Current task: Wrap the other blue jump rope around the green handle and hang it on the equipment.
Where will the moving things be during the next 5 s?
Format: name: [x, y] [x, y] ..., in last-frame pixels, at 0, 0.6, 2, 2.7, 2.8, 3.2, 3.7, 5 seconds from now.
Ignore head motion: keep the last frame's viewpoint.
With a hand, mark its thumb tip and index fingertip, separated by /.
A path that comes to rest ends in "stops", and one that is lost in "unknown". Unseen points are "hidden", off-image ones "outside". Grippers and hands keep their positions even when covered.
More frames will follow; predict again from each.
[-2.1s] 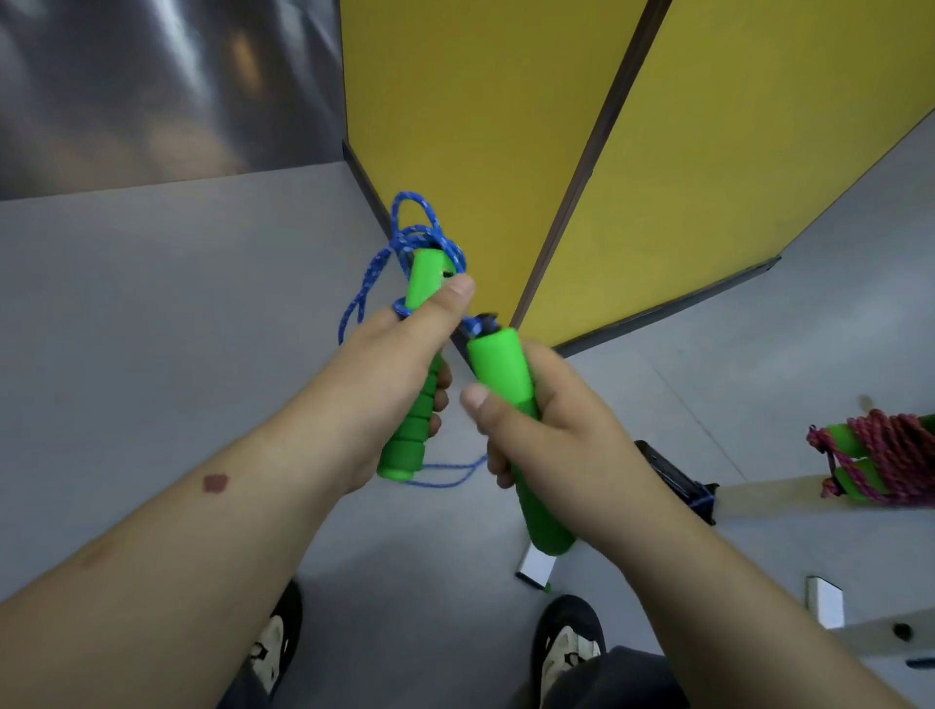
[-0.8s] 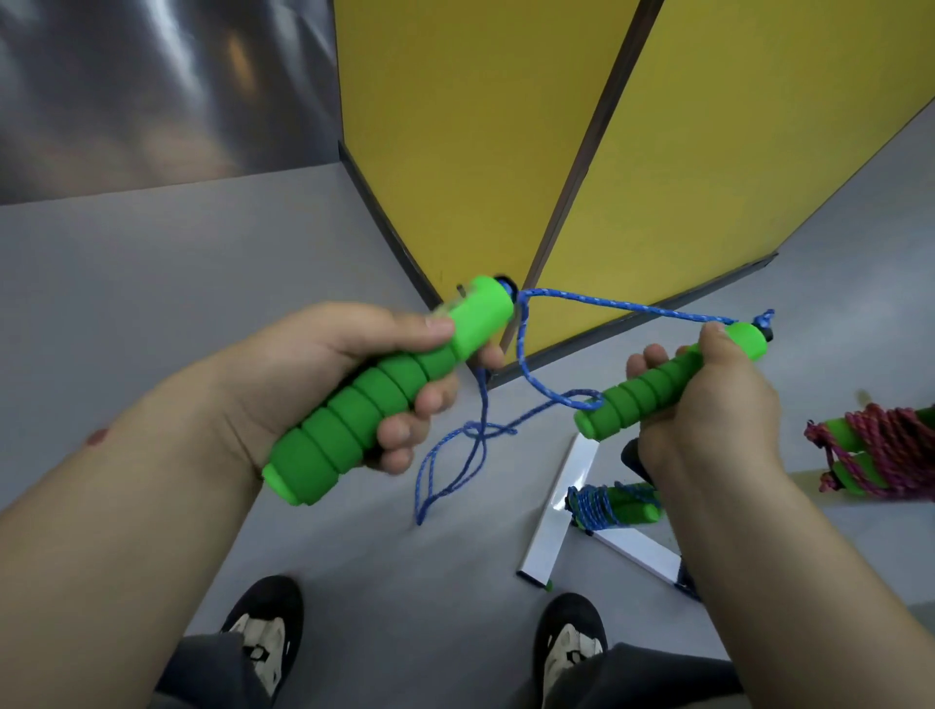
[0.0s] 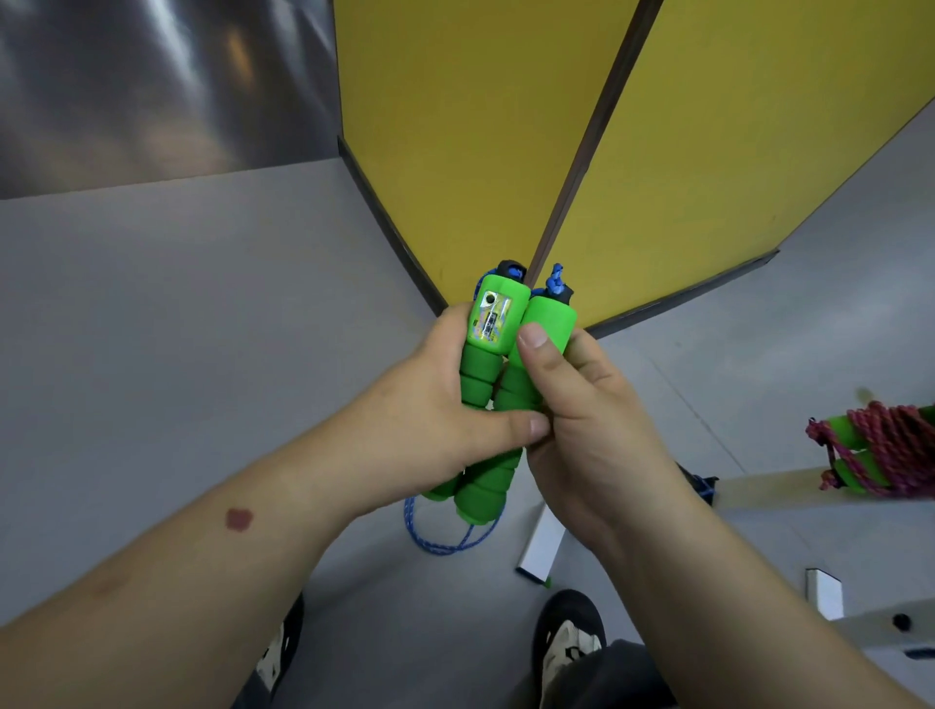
blue jump rope with green handles: [497, 377] [501, 378] [512, 397] [510, 395] [509, 387] [442, 335] [492, 467] [522, 440]
left hand: [547, 420]/[526, 326] [553, 426]/[522, 328] [550, 436]/[493, 361] [530, 432]/[490, 355] [534, 432]/[491, 349] [486, 369]/[409, 347] [490, 520]/[459, 443] [517, 503]/[508, 421]
right hand: [527, 334]/[499, 321] [509, 350]/[525, 321] [549, 315]/[533, 332] [555, 319]/[530, 325] [587, 292]/[524, 321] [522, 363]/[499, 389] [510, 391]/[552, 425] [523, 396]/[534, 384]

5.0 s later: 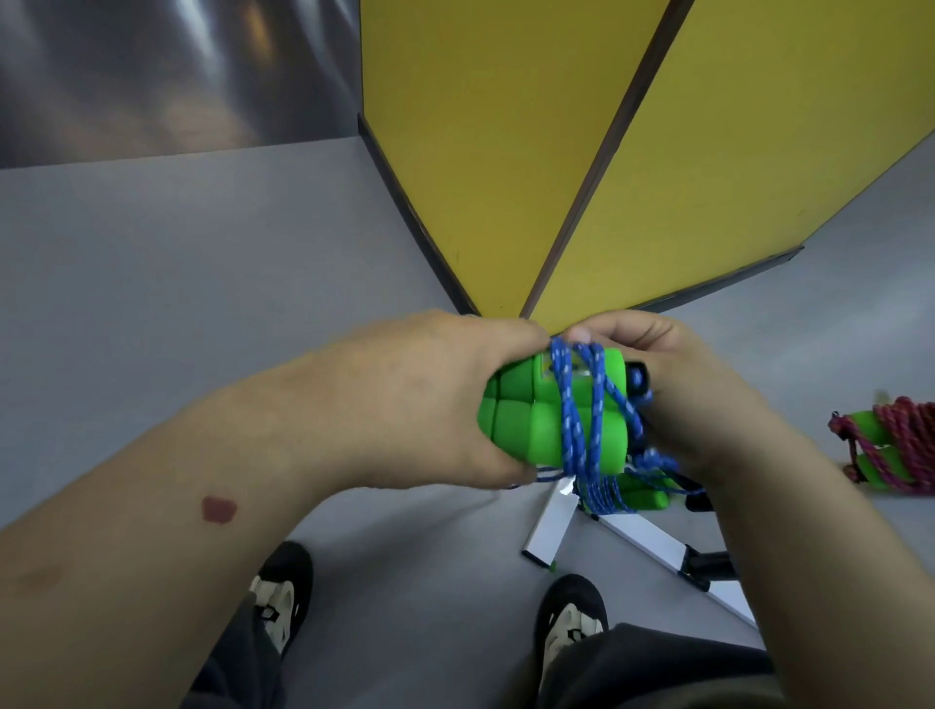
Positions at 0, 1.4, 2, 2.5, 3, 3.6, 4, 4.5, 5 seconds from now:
blue jump rope with green handles: [548, 412] [550, 415] [525, 308] [491, 304] [528, 369] [584, 408] [544, 313] [516, 317] [550, 402]
left hand: [541, 473]/[535, 393] [555, 500]/[558, 349] [544, 368]/[526, 277] [518, 363]/[460, 298] [523, 417]/[523, 333] [539, 465]/[553, 354] [532, 354]/[506, 283] [500, 374]/[483, 284] [516, 438]/[550, 347]
right hand: [550, 369]/[561, 357] [555, 339]/[551, 368] [534, 352]/[526, 403] [546, 352]/[531, 385] [557, 329]/[557, 349] [597, 340]/[585, 341] [534, 352]/[525, 381] [528, 371]/[522, 402] [563, 371]/[573, 366]

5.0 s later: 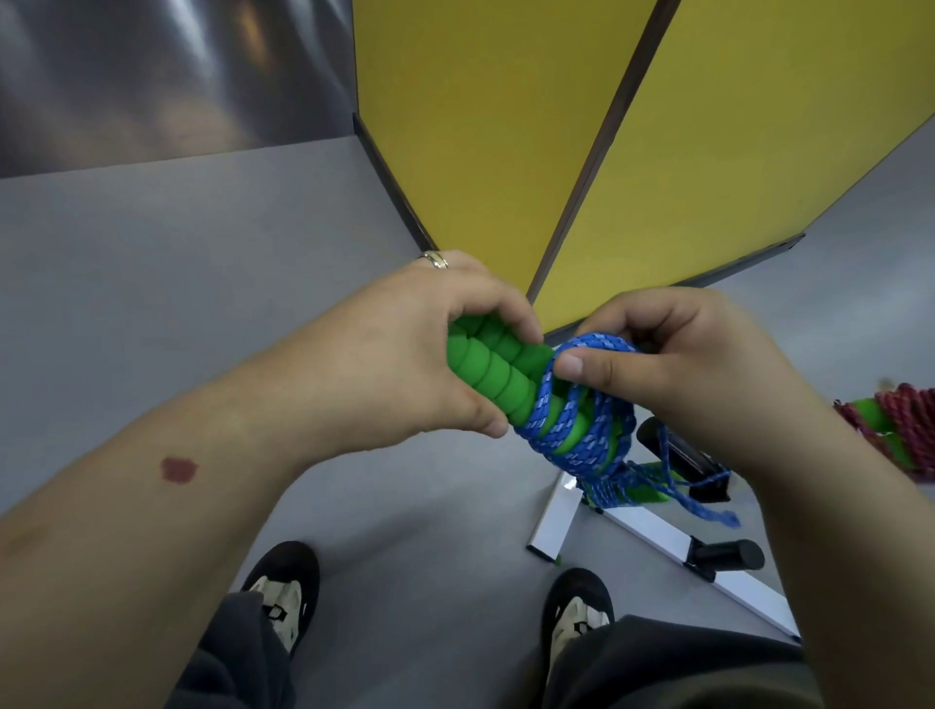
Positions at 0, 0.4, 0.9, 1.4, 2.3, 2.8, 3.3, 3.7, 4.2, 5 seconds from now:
blue jump rope with green handles: [548, 398] [581, 383] [510, 295] [508, 348] [501, 394] [489, 407] [466, 429] [470, 418] [503, 413] [479, 369]
left hand: [515, 434]/[546, 343] [520, 428]/[545, 291] [494, 322]/[474, 234] [492, 380]/[501, 280] [448, 385]/[543, 306] [594, 377]/[543, 320] [578, 393]/[530, 340] [580, 427]/[545, 354] [563, 335]/[543, 334] [488, 284]/[485, 232]
right hand: [559, 367]/[569, 361] [591, 336]/[576, 346] [505, 358]/[482, 396] [536, 408]/[527, 417] [581, 311]/[553, 297] [597, 294]/[554, 294] [620, 281]/[603, 356] [621, 258]/[617, 386] [598, 287]/[624, 376] [572, 354]/[579, 295]

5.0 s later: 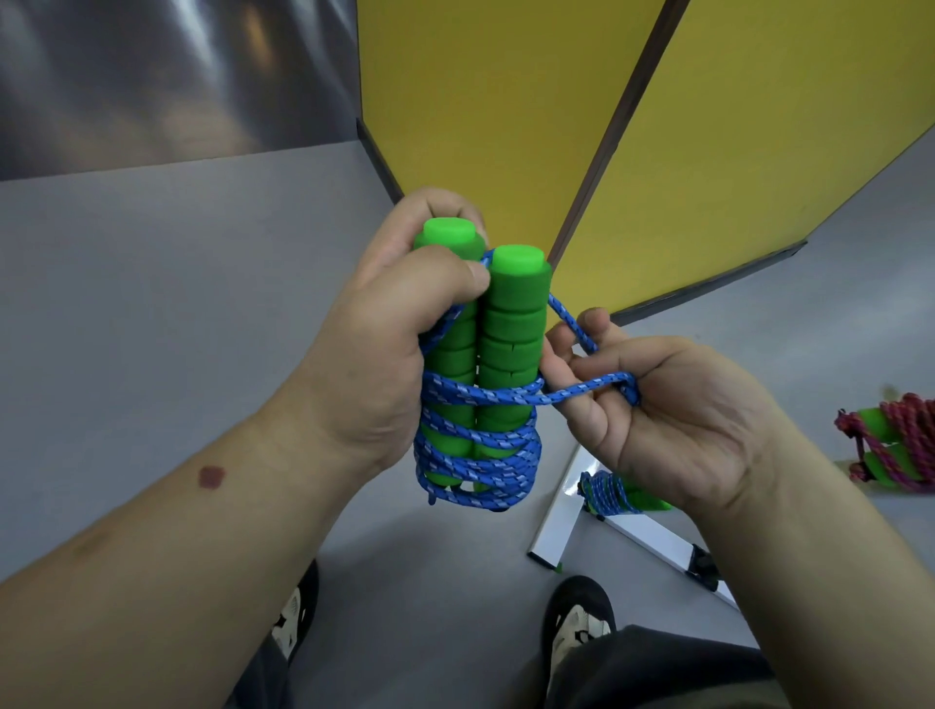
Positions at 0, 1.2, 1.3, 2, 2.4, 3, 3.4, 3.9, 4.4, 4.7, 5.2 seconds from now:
blue jump rope with green handles: [482, 377] [486, 402] [488, 404] [467, 404] [548, 432] [619, 480] [633, 480] [629, 477] [636, 478] [639, 488] [646, 497]
left hand: [492, 293]/[490, 241] [551, 257]/[532, 246] [538, 252]/[532, 263] [508, 213]/[484, 260] [596, 338]/[552, 306] [643, 438]/[635, 405] [641, 434]/[636, 404] [638, 432]/[628, 406] [629, 438]/[624, 411] [629, 447]/[625, 425] [647, 447]/[657, 445]
right hand: [576, 363]/[583, 304] [602, 350]/[528, 267] [578, 311]/[510, 280] [573, 420]/[565, 412] [647, 462]/[601, 445] [699, 489]/[666, 482] [698, 489]/[668, 481] [657, 441]/[659, 456] [654, 461]/[665, 419] [667, 467]/[670, 422] [682, 480]/[681, 438]

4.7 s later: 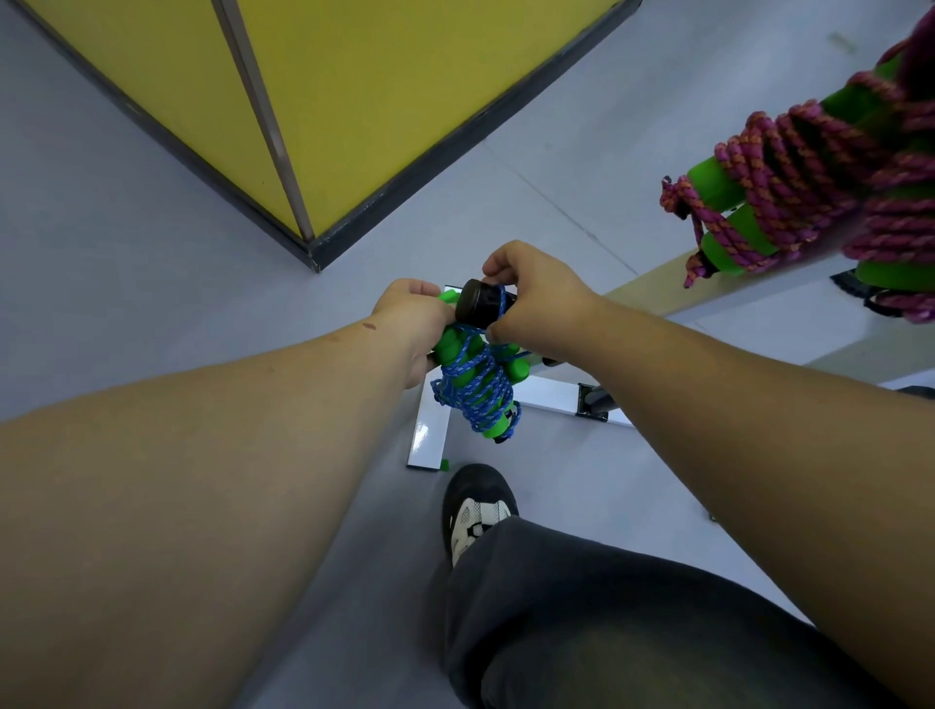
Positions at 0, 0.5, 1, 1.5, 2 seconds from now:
blue jump rope with green handles: [473, 368] [481, 376] [496, 375] stops
left hand: [452, 320]/[441, 293] [467, 314]/[483, 306] [449, 329]/[472, 299] [451, 329]/[473, 301] [433, 315]/[443, 273]
right hand: [492, 333]/[485, 271] [515, 342]/[505, 287] [535, 337]/[522, 297] [530, 341]/[511, 297] [539, 332]/[509, 278]

